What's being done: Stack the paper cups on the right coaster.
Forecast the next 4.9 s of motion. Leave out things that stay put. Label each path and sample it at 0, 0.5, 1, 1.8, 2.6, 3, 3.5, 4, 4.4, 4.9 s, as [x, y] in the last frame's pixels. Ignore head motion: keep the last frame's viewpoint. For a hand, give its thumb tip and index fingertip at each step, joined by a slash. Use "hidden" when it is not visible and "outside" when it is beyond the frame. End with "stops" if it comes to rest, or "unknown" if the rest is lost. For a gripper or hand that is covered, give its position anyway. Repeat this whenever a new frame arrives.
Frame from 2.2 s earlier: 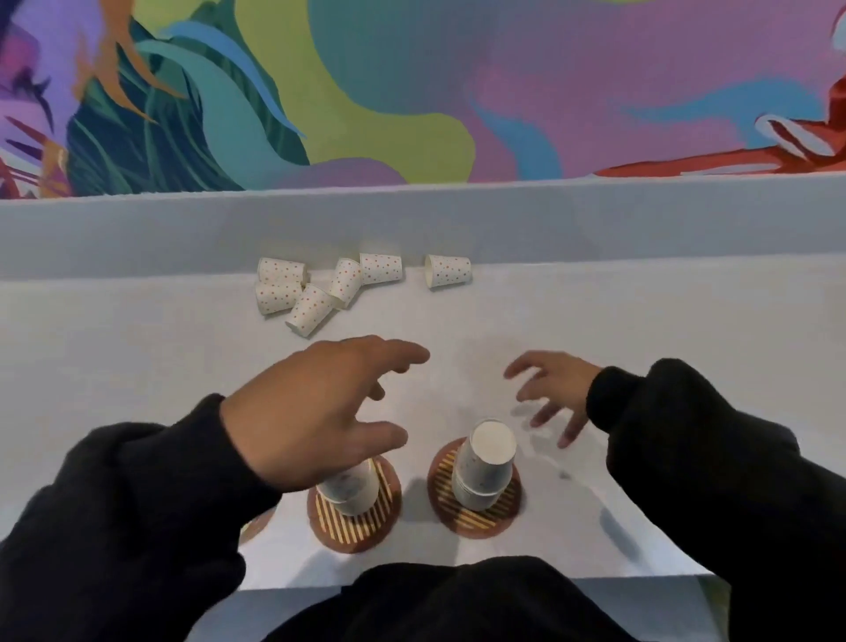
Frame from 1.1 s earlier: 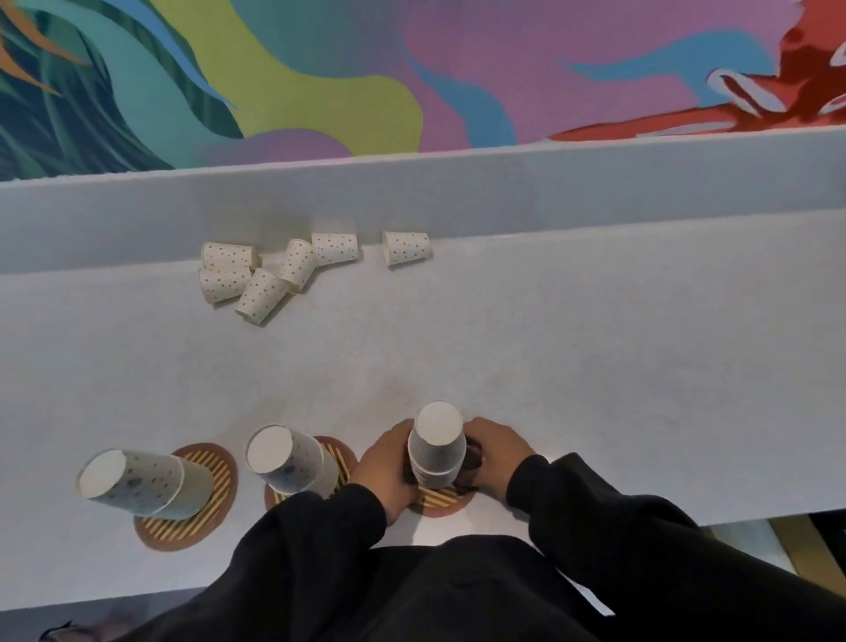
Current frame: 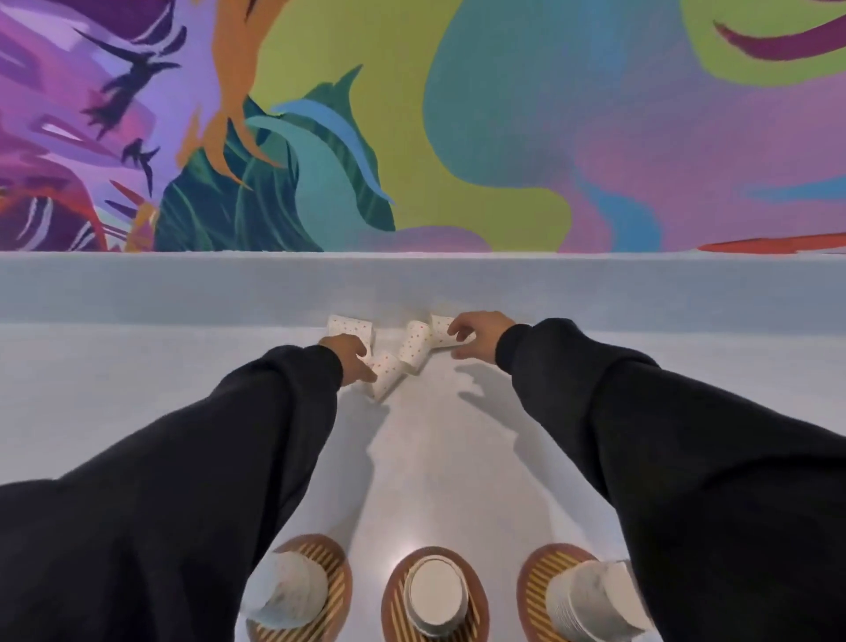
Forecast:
dotted paper cup: [350, 330] [350, 330] [350, 330] [350, 330] [350, 330] [350, 330] [350, 330] [352, 327] [357, 350] [361, 301]
dotted paper cup: [347, 356] [347, 356] [347, 356] [347, 356] [361, 371] [357, 346] [391, 341] [409, 336] [419, 344] [417, 338]
dotted paper cup: [383, 375] [384, 371] [380, 377] [386, 367] [415, 363] [416, 360] [418, 343] hidden hidden hidden
dotted paper cup: [415, 345] [413, 342] [393, 340] [411, 352] [443, 362] [445, 361] hidden hidden hidden hidden
left hand: [377, 378]/[363, 353] [390, 381]/[367, 371] [378, 387]/[365, 380] [380, 383]/[376, 369] [352, 387]/[350, 354] [365, 351]/[344, 336] [388, 337]/[377, 338] [374, 327]/[361, 322] [349, 361]/[349, 322] [371, 300]/[360, 300]
right hand: [453, 355]/[454, 337] [422, 347]/[424, 318] [402, 343]/[407, 308] [417, 351]/[418, 349] [442, 366]/[446, 361] [445, 365]/[448, 359] [431, 353]/[434, 351] [435, 352]/[440, 352] [447, 359]/[451, 358] [445, 353]/[450, 351]

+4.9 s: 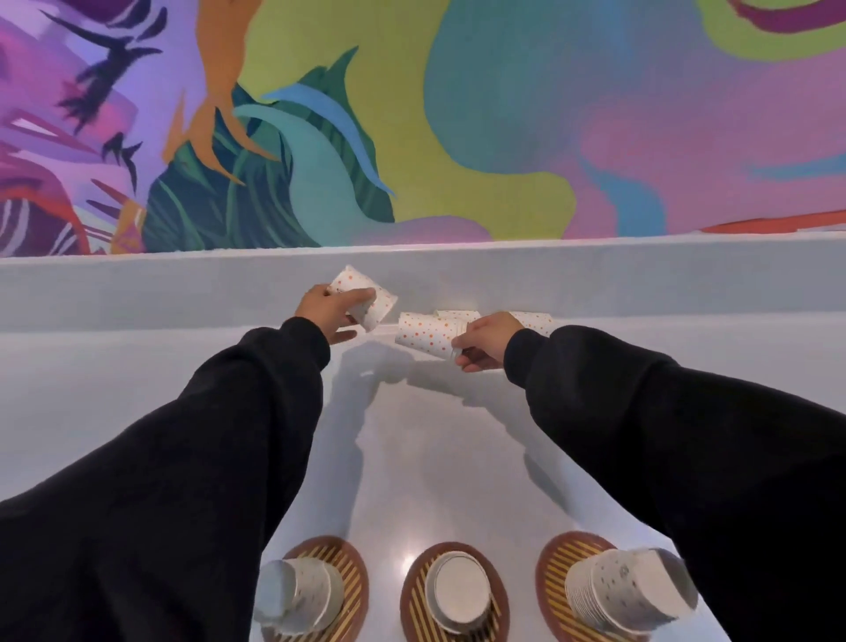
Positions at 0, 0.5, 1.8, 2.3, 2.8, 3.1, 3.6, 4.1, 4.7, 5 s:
dotted paper cup: [362, 297] [403, 330] [463, 581] [460, 581] [467, 611] [445, 591] [246, 585] [290, 591] [277, 606] [269, 615]
left hand: [375, 296]/[363, 296] [428, 333]/[420, 315] outside/[451, 555] outside/[454, 568] [483, 635]/[472, 554] [461, 613]/[440, 532] [266, 606]/[241, 539] outside/[291, 570] [362, 613]/[345, 507] outside/[471, 540]
right hand: [453, 347]/[458, 344] [445, 356]/[442, 355] [481, 633]/[481, 554] [468, 638]/[472, 551] [462, 641]/[470, 554] outside/[479, 539] outside/[300, 535] outside/[324, 552] [371, 639]/[428, 524] outside/[478, 548]

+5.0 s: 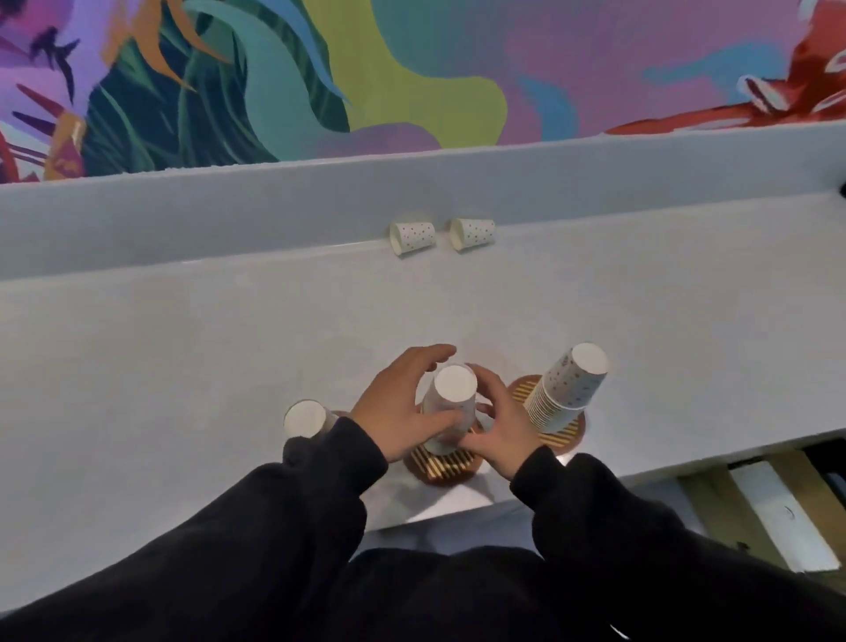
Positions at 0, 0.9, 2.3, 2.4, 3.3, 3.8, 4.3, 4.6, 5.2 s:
dotted paper cup: [451, 398] [313, 422] [339, 442] [339, 442] [339, 442] hidden hidden hidden hidden
dotted paper cup: [578, 375] [578, 375] [581, 377] [586, 372] [304, 400] [326, 429] stops
left hand: [464, 414]/[457, 348] [330, 432]/[304, 392] [602, 393]/[592, 352] [609, 387]/[596, 345] [327, 414]/[286, 377] [350, 461]/[314, 412] stops
right hand: [438, 441]/[460, 370] [440, 439]/[452, 386] [567, 418]/[579, 378] [563, 415]/[579, 380] [421, 414]/[420, 339] [441, 433]/[444, 379] [444, 437]/[451, 381] [442, 435]/[449, 382] [440, 431]/[448, 379]

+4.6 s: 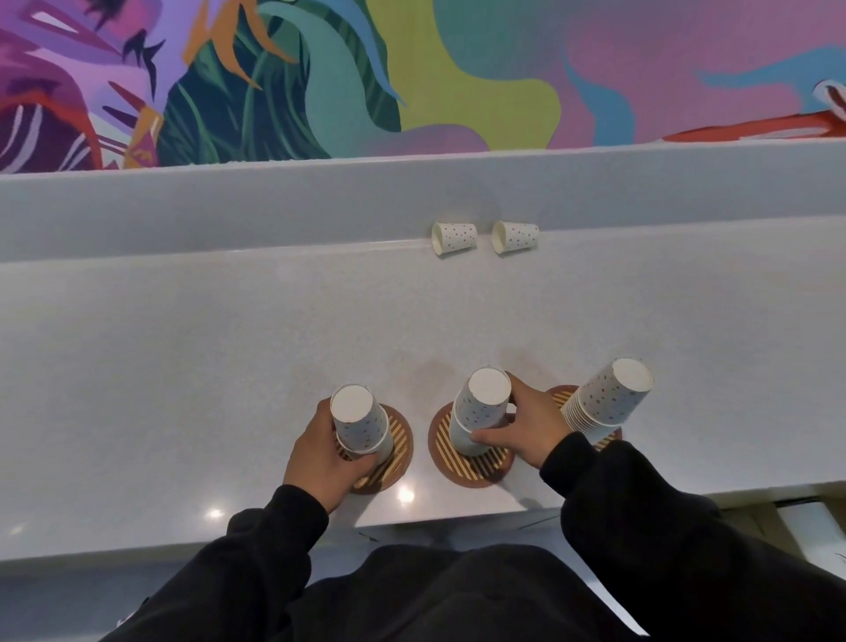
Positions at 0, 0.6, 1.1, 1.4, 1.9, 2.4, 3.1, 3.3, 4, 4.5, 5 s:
dotted paper cup: [455, 238] [455, 238] [455, 238] [455, 238] [455, 238] [458, 237] [466, 247] [470, 249] [459, 246] [437, 228] hidden
dotted paper cup: [516, 237] [516, 237] [516, 237] [516, 237] [516, 237] [517, 236] [501, 258] [501, 259] [504, 243] [469, 218] [382, 265]
left hand: [385, 457]/[349, 405] [381, 453]/[347, 400] [389, 457]/[346, 390] [351, 339]/[333, 294] [455, 227]/[452, 206] [451, 241]/[451, 217] [460, 238]/[458, 231] [468, 237]/[451, 229] [453, 229]/[441, 217] [445, 213]/[441, 207] [378, 307]/[374, 266]
right hand: [473, 435]/[483, 383] [471, 431]/[482, 380] [468, 436]/[479, 371] [496, 366]/[494, 281] [529, 242]/[537, 220] [540, 235]/[540, 212] [512, 267]/[504, 246] [512, 266]/[508, 245] [508, 257]/[510, 235] [476, 236]/[470, 208] [384, 280]/[382, 225]

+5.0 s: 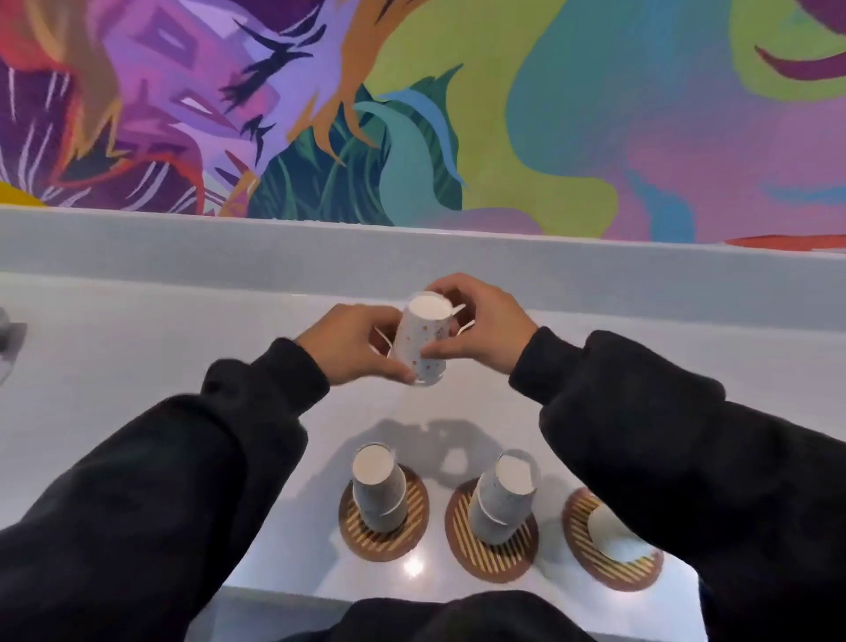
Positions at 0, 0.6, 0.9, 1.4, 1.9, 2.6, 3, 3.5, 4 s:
dotted paper cup: [424, 339] [369, 482] stops
left hand: [414, 379]/[416, 338] [375, 516]/[376, 456] [384, 524]/[374, 456] [390, 538]/[371, 468] [398, 550]/[373, 492] [399, 545]/[368, 495] [399, 544]/[367, 496] [404, 577]/[384, 555] [502, 602]/[507, 563]
right hand: [423, 354]/[430, 302] [375, 498]/[381, 443] [375, 512]/[389, 459] [384, 536]/[404, 488] [470, 552]/[512, 502] [467, 530]/[508, 493] [471, 532]/[509, 495] [516, 559]/[537, 538] [600, 593]/[599, 577]

